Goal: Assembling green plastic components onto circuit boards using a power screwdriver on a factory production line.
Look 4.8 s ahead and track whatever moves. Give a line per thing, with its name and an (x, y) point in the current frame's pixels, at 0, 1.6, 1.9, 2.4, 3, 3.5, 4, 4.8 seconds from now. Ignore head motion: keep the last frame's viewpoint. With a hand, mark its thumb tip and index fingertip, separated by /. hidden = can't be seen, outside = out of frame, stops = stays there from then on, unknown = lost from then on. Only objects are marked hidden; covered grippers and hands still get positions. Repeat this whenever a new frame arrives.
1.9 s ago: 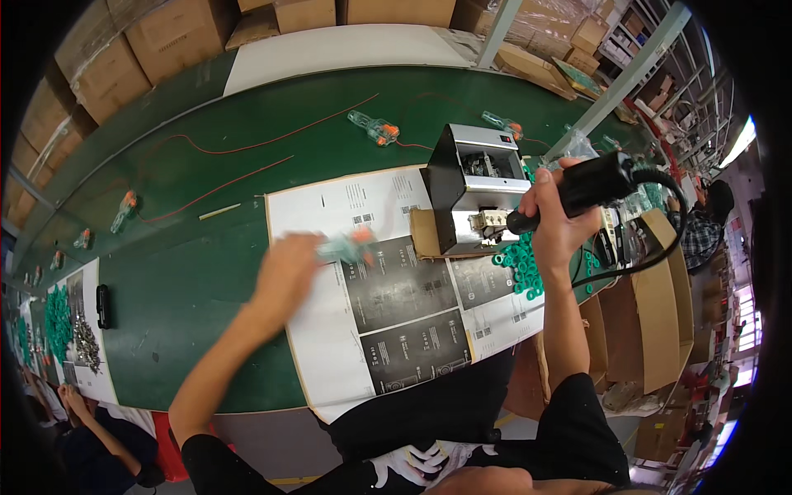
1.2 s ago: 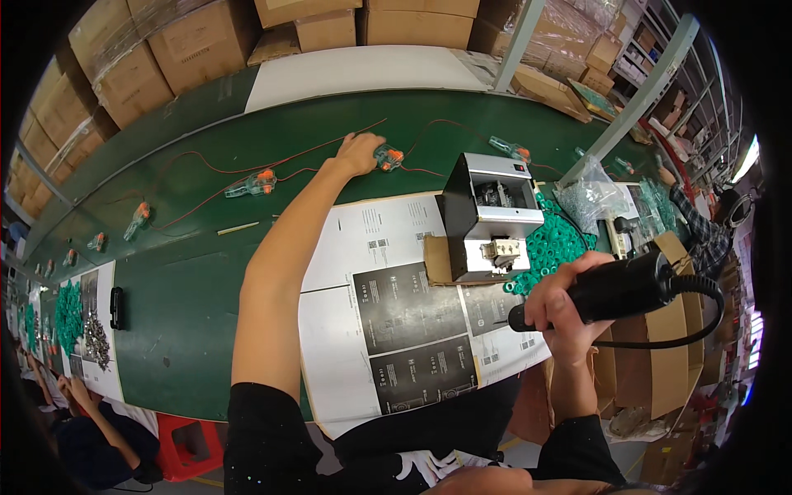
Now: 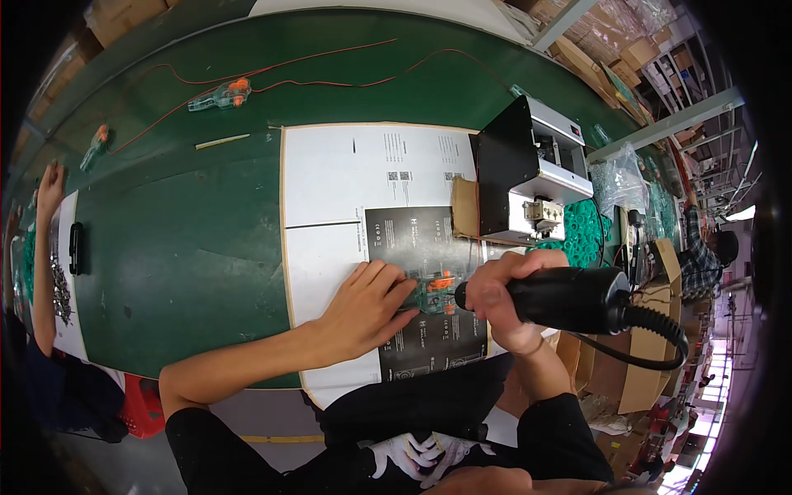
black electric screwdriver: (551, 298) (556, 300) (536, 316) (657, 245) (598, 302) (510, 308) (543, 333) (554, 346)
clear green and orange wired component: (429, 295) (417, 298) (414, 298) (431, 302) (420, 301) (394, 309) (410, 308) (406, 317)
left hand: (410, 315)/(413, 285) (409, 319)/(410, 289) (405, 319)/(409, 291) (403, 317)/(406, 289) (407, 316)/(411, 287) (407, 319)/(408, 293) (415, 329)/(417, 304) (410, 324)/(416, 310)
right hand: (479, 288)/(519, 264) (487, 293)/(534, 264) (460, 302)/(504, 282) (626, 213)/(644, 196) (553, 280)/(593, 250) (435, 301)/(479, 266) (465, 328)/(521, 288) (496, 342)/(553, 299)

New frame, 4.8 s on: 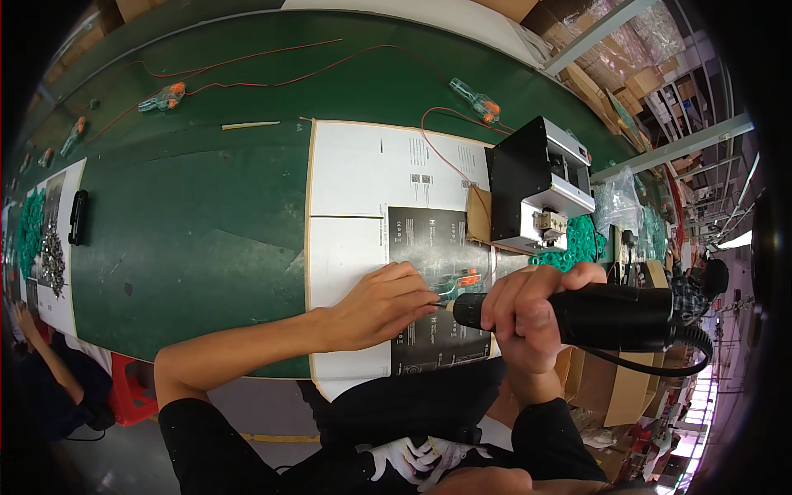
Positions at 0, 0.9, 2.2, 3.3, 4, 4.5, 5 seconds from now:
black electric screwdriver: (575, 316) (530, 314) (644, 275) (585, 291) (557, 286) (638, 216) (584, 270)
clear green and orange wired component: (450, 288) (427, 295) (204, 83) stops
clear green and orange wired component: (475, 100) (475, 100) (475, 100) (491, 274) (481, 275) (482, 273) (466, 270)
left hand: (428, 314)/(435, 300) (422, 319)/(418, 296) (376, 73)/(397, 64) (425, 305)/(433, 279) (413, 302)/(425, 276) (426, 303)/(428, 271) (429, 302)/(431, 271)
right hand: (529, 311)/(572, 278) (459, 301)/(501, 278) (618, 260)/(633, 240) (530, 278)/(563, 259) (515, 268)/(547, 256) (616, 194)/(629, 188) (533, 259)/(564, 235)

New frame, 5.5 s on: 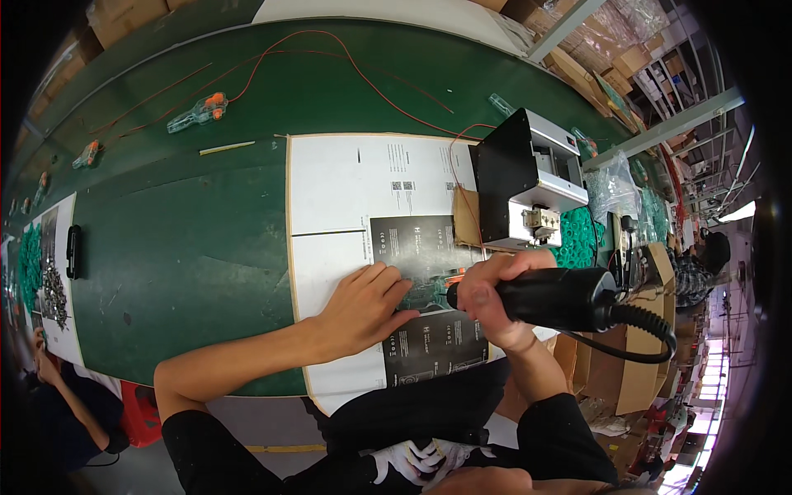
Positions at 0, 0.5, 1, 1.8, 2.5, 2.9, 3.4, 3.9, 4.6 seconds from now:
black electric screwdriver: (540, 297) (638, 246) (619, 265) (497, 315) (646, 225) (637, 246) (644, 298) (592, 276) (540, 286)
clear green and orange wired component: (427, 293) (443, 291) (439, 292) (407, 303) (345, 142) (291, 92) stops
clear green and orange wired component: (501, 104) (501, 104) (501, 104) (501, 104) (501, 104) (501, 104) (487, 112) (449, 281) (437, 280)
left hand: (412, 317)/(409, 288) (411, 315)/(405, 287) (415, 316)/(409, 287) (410, 317)/(403, 295) (310, 170)/(303, 150) (370, 88)/(370, 81) (423, 126)/(429, 110) (409, 305)/(417, 274) (400, 305)/(404, 277)
right hand: (469, 288)/(506, 267) (605, 217)/(623, 200) (588, 238)/(609, 221) (412, 306)/(447, 277) (624, 197)/(637, 186) (607, 226)/(622, 209) (611, 294)/(633, 269) (537, 272)/(575, 242) (478, 274)/(513, 257)

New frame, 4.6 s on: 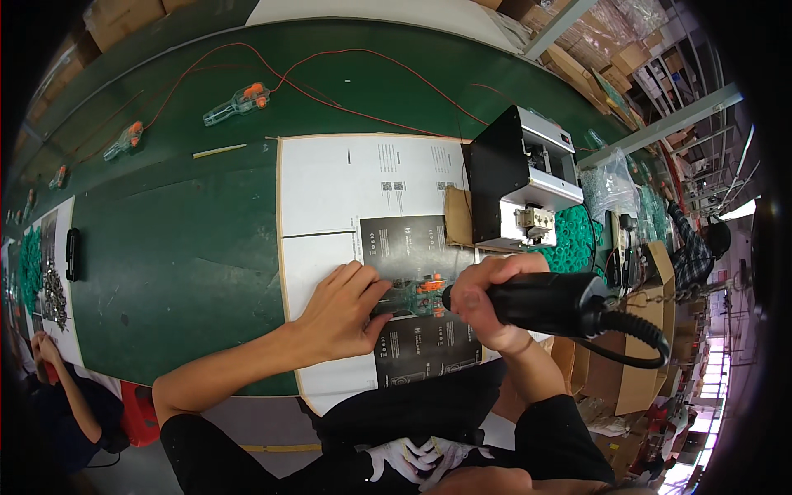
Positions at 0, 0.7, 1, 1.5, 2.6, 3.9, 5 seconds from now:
black electric screwdriver: (530, 302) (631, 211) (598, 288) (523, 293) (631, 209) (500, 287) (648, 244)
clear green and orange wired component: (413, 297) (425, 298) (416, 299) (402, 301) (424, 303) hidden (378, 254)
right hand: (461, 289)/(499, 270) (611, 187)/(625, 178) (566, 269)/(594, 236) (447, 283)/(487, 252) (606, 185)/(621, 175) (411, 283)/(453, 243) (625, 209)/(641, 193)

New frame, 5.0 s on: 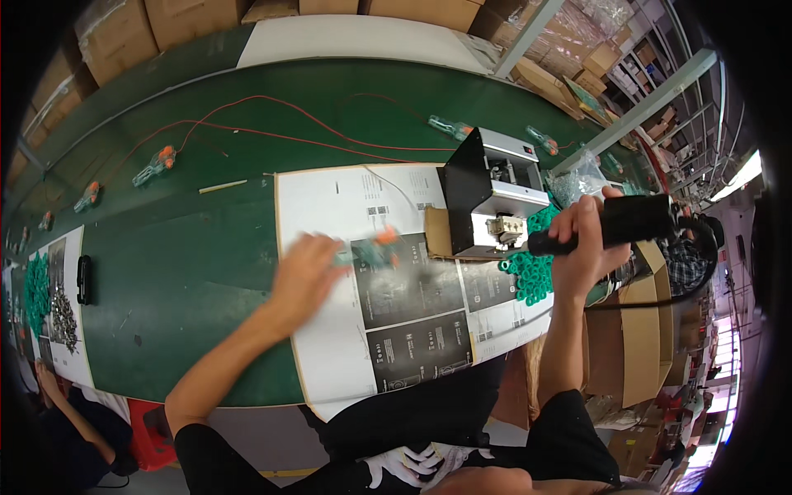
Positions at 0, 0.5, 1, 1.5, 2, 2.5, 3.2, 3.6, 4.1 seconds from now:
black electric screwdriver: (609, 224) (594, 229) (604, 281) (566, 275) (521, 279) (509, 286) (568, 252) (503, 277) (487, 293)
clear green and orange wired component: (368, 251) (194, 159) stops
clear green and orange wired component: (450, 126) (450, 126) (436, 136) (418, 299) (417, 296) (417, 295) (421, 292) (411, 294) (408, 293)
left hand: (347, 270)/(341, 247) (316, 131)/(314, 116) (418, 147)/(414, 136) (391, 318)/(392, 294) (401, 324)/(402, 296) stops
right hand: (581, 197)/(597, 181) (563, 214)/(575, 201) (570, 282)/(593, 255) (520, 274)/(550, 246) (467, 279)/(498, 254) (454, 281)/(480, 263) (536, 243)/(558, 223) (447, 280)/(479, 252) (426, 291)/(449, 267)

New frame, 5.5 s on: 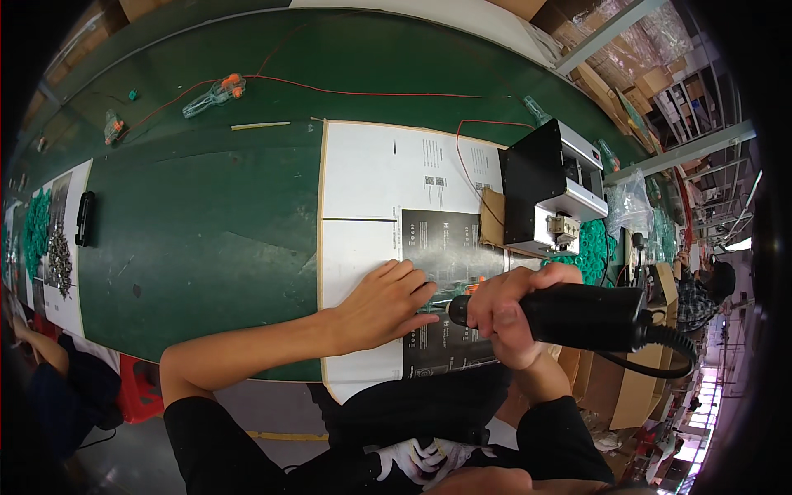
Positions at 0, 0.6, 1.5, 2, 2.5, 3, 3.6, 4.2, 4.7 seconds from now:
black electric screwdriver: (559, 316) (526, 329) (650, 226) (650, 321) (640, 323) (616, 300) (572, 307) (654, 255) (628, 272)
clear green and orange wired component: (445, 298) (430, 304) (400, 123) (378, 85) stops
clear green and orange wired component: (537, 110) (537, 110) (537, 110) (528, 111) (500, 104) (473, 290) (464, 287) (478, 282) (476, 282)
left hand: (432, 322)/(429, 294) (426, 321)/(426, 296) (338, 144)/(340, 119) (496, 120)/(517, 108) (471, 111)/(474, 100) (439, 307)/(446, 282) (437, 311)/(439, 282) (437, 309)/(442, 279) (443, 308)/(448, 278)
right hand: (490, 309)/(534, 276) (444, 314)/(489, 288) (632, 201)/(643, 194) (623, 314)/(647, 289) (614, 318)/(635, 295) (583, 290)/(613, 268) (517, 289)/(551, 278) (630, 229)/(645, 220) (600, 251)/(620, 233)

